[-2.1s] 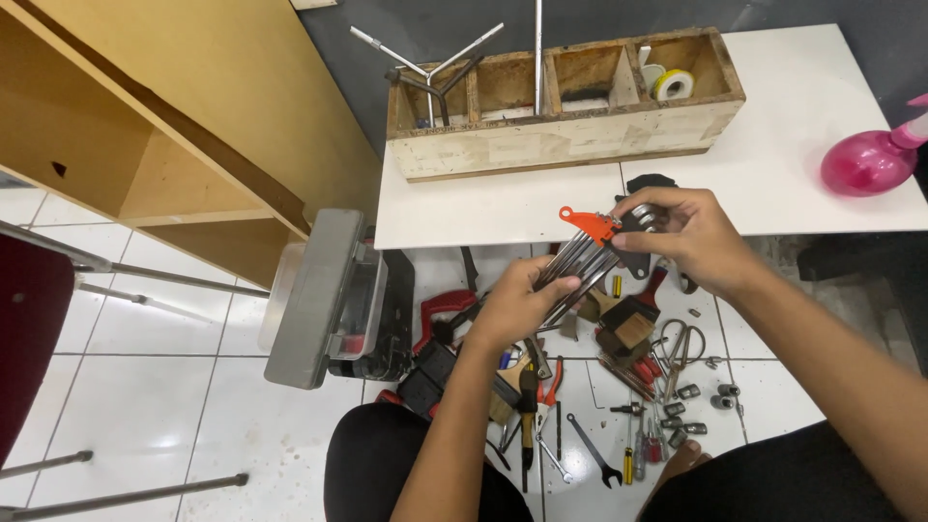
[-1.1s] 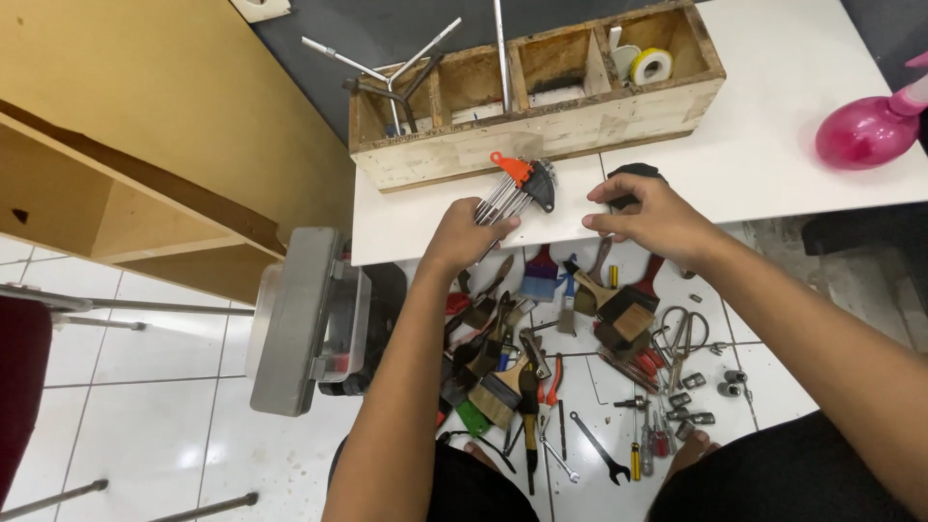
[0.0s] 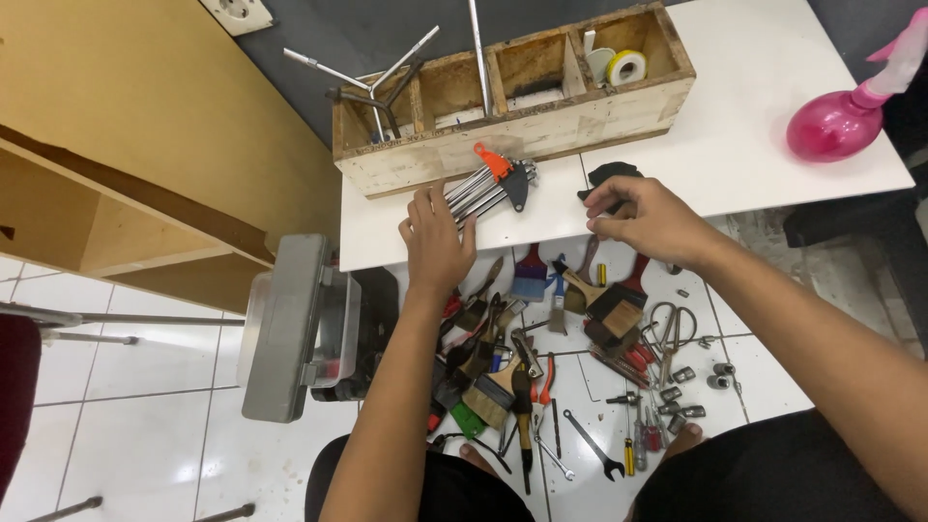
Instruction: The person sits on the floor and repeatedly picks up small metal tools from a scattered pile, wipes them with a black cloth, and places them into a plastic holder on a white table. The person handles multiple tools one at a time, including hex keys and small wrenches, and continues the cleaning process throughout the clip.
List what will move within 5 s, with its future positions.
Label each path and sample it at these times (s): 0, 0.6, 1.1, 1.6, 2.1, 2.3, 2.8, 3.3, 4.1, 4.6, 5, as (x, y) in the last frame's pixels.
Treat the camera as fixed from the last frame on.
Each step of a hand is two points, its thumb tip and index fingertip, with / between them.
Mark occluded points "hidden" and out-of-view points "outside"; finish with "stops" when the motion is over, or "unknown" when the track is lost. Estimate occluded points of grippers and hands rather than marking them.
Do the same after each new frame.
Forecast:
hex key set in orange and black holder: (493, 186) (484, 205) stops
small thin silver hex key: (586, 381) (586, 381) (586, 381) (586, 381) (587, 377) (584, 383) (562, 338) (584, 293) (518, 262) (547, 255) (557, 270)
black cloth: (613, 180) (613, 180) (613, 180) (613, 180) (613, 180) (613, 180) (613, 180) (613, 180) (647, 170) (588, 240) (558, 280)
left hand: (470, 218)/(441, 183) (542, 240)/(537, 249) (556, 369)/(549, 381) (562, 427)/(552, 433) (560, 396)/(568, 402) (558, 376)/(567, 377) (561, 344)/(571, 340) (585, 309)/(592, 305) (509, 285)/(530, 275) (544, 274)/(555, 268) (546, 283)/(555, 282)
right hand: (596, 226)/(589, 206) (571, 289)/(567, 288) (566, 408)/(573, 410) (572, 422)/(576, 431) (594, 399)/(603, 405) (595, 406)/(602, 409) (563, 369)/(565, 364) (594, 312)/(587, 313) (649, 192)/(667, 156) (605, 235)/(596, 220) (552, 260)/(568, 247)

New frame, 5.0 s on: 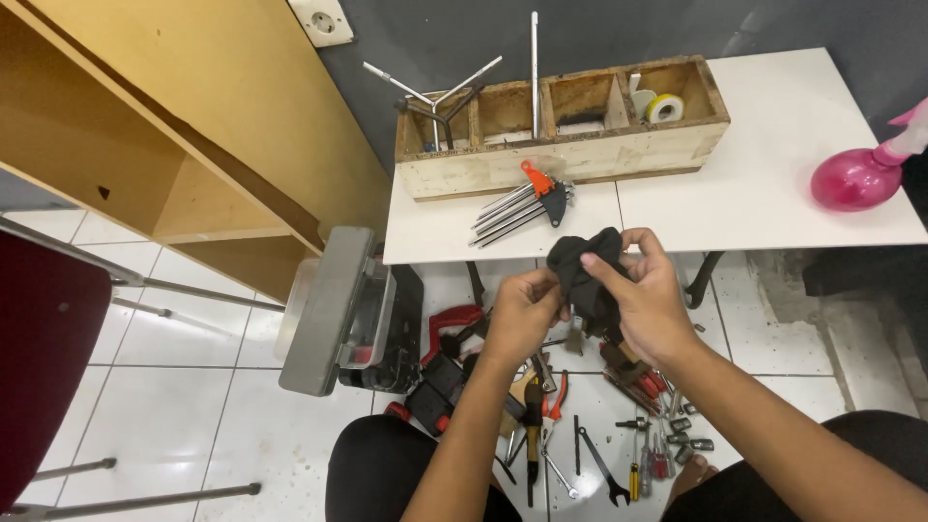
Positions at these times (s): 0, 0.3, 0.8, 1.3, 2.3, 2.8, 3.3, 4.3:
small thin silver hex key: (585, 273) (592, 283) (565, 274) (536, 266) (566, 267) (551, 241) (576, 245) (530, 264)
black cloth: (589, 271) (619, 249) (579, 277) (565, 290) (585, 280) (614, 251) (585, 269) (565, 291)
left hand: (571, 285)/(580, 285) (580, 293)/(593, 299) (537, 284)/(547, 263) (512, 245)/(515, 253) (546, 277)/(560, 284) (540, 261)/(560, 265) (560, 296)/(568, 296) (501, 260)/(523, 258)
right hand: (582, 259)/(597, 250) (622, 234)/(622, 221) (575, 268)/(565, 257) (559, 281)/(551, 269) (579, 262)/(583, 245) (627, 243)/(622, 220) (578, 271)/(577, 245) (563, 289)/(547, 282)

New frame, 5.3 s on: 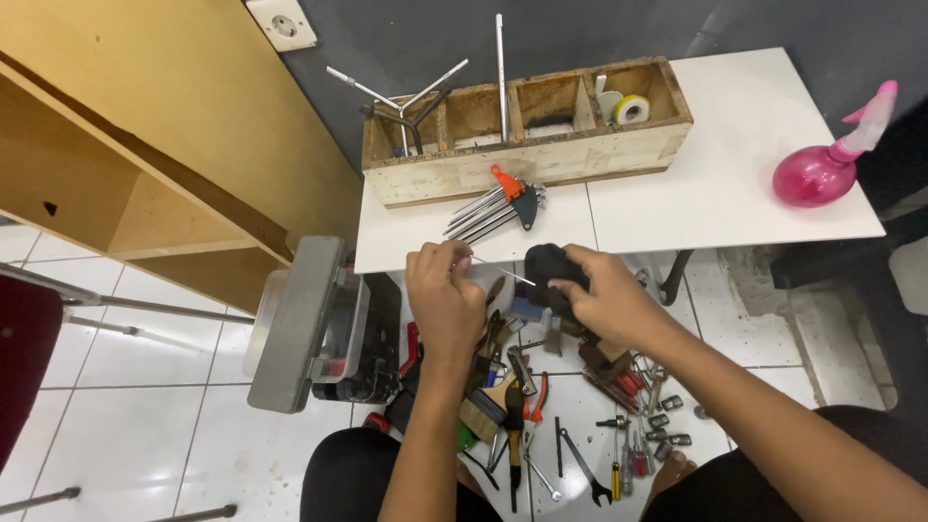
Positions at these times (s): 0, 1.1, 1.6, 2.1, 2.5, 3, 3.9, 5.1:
hex key set in orange and black holder: (499, 204) (499, 204) (512, 204) (512, 210) (520, 219) (533, 278) (546, 303) (551, 324)
small thin silver hex key: (503, 271) (545, 276) (554, 277) (559, 255) (590, 219) (556, 287) (591, 271) (599, 320)
black cloth: (552, 277) (634, 211) stops
left hand: (460, 261)/(473, 260) (531, 269)/(536, 263) (513, 191)/(495, 190) (522, 195)/(513, 190) (517, 213)/(513, 201) (537, 276)/(533, 260) (545, 299)/(545, 287) (565, 311)/(566, 302)
right hand: (559, 291)/(549, 281) (557, 297)/(542, 305) (568, 294)/(556, 300) (576, 277)/(560, 278) (596, 242)/(582, 241) (549, 312)/(555, 294) (611, 266)/(586, 291) (570, 307)/(554, 313)

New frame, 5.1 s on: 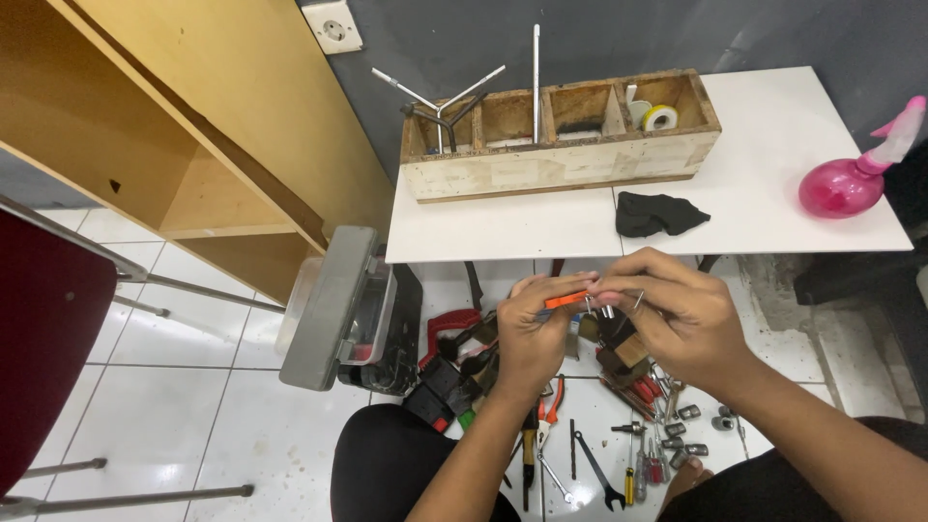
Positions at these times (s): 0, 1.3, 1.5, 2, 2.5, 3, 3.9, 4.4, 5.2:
small thin silver hex key: (629, 296) (649, 307) (645, 303) (628, 298) (640, 278) (641, 281) (631, 280) (624, 288) (603, 282)
right hand: (601, 283)/(586, 288) (631, 301)/(605, 306) (623, 308)/(601, 302) (605, 286)/(586, 294) (608, 275)/(590, 289) (611, 274)/(593, 284) (601, 278)/(590, 283) (599, 278)/(581, 290) (616, 271)/(584, 249)

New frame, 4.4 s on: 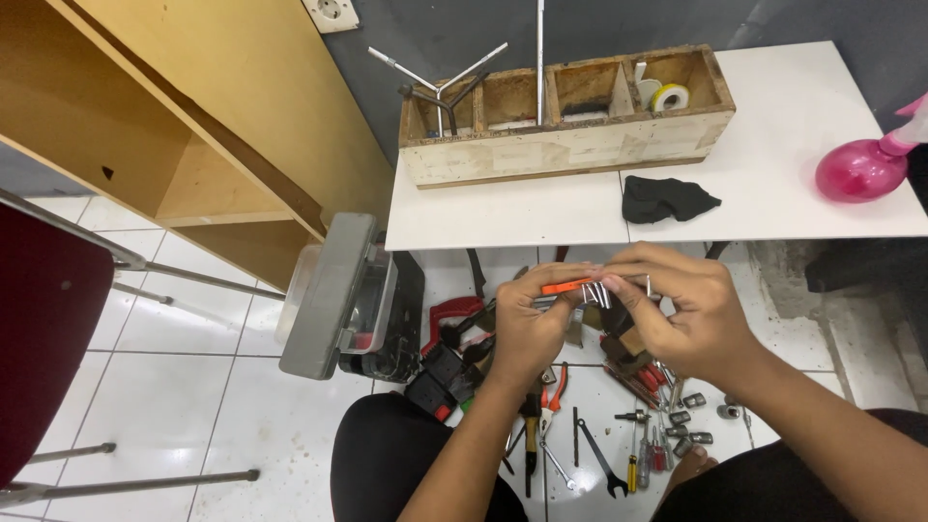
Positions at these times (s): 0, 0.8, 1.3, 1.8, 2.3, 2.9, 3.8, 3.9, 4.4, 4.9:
hex key set in orange and black holder: (583, 293) (584, 288) (596, 287) (572, 279) (569, 283) (557, 280) (564, 275) (565, 273) (563, 265) (541, 269)
small thin silver hex key: (632, 277) (610, 270) hidden hidden hidden hidden hidden hidden hidden hidden
left hand: (595, 285)/(598, 278) (591, 279)/(594, 270) (601, 285)/(598, 278) (581, 272)/(585, 263) (578, 270)/(584, 262) (577, 268)/(576, 261) (580, 268)/(577, 257) (580, 268)/(577, 256) (555, 261)/(544, 251) (526, 251)/(522, 256)
right hand: (606, 266)/(587, 278) (624, 259)/(591, 236) (590, 286)/(592, 261) (583, 288)/(587, 291) (578, 288)/(579, 279) (575, 300)/(564, 276) (575, 281)/(570, 276) (576, 283)/(573, 276) (607, 272)/(619, 218) (543, 301)/(535, 285)

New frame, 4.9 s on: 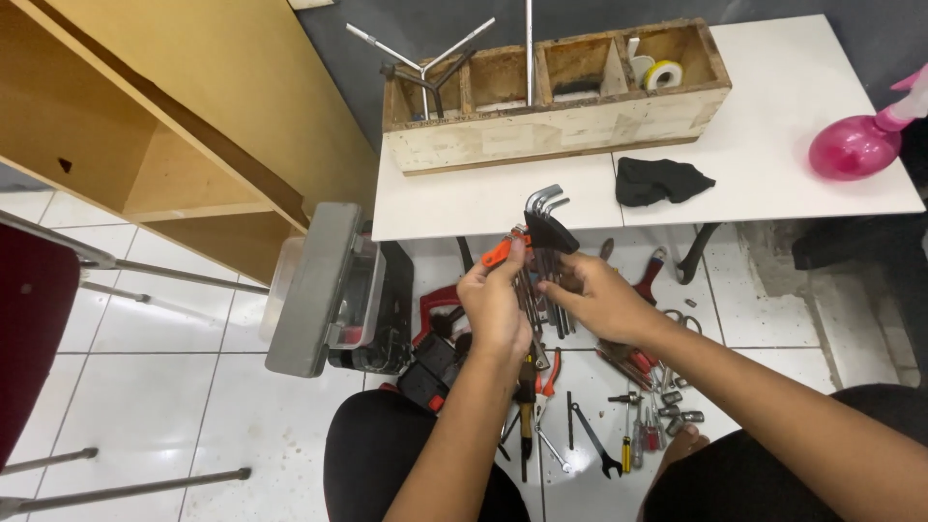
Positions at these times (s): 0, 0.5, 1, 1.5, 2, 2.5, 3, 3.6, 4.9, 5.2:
hex key set in orange and black holder: (534, 254) (541, 217) (526, 203) (516, 197) (531, 207) (518, 213) stops
paintbrush with dark bristles and black-tipped wooden handle: (525, 405) (525, 405) (525, 405) (525, 405) (525, 405) (526, 410) (527, 412) (528, 360) (534, 383) (539, 378)
black and silver folding tool: (538, 349) (538, 349) (538, 349) (538, 349) (538, 349) (534, 343) (536, 342) (578, 346) (582, 353) (582, 353)
left hand: (519, 237)/(515, 242) (526, 213)/(519, 216) (516, 204)/(505, 228) (515, 204)/(498, 224) (528, 217)/(492, 242) (544, 379)/(528, 379) (548, 418)/(533, 427) (545, 375)/(530, 373) (546, 391)/(531, 399) (561, 391)/(541, 397)
right hand: (538, 288)/(529, 272) (567, 228)/(567, 230) (564, 203)/(549, 190) (552, 196)/(551, 188) (574, 204)/(582, 221) (547, 357)/(560, 348) (534, 361)/(544, 357) (584, 367)/(592, 358) (600, 346)/(618, 330) (600, 328)/(626, 297)

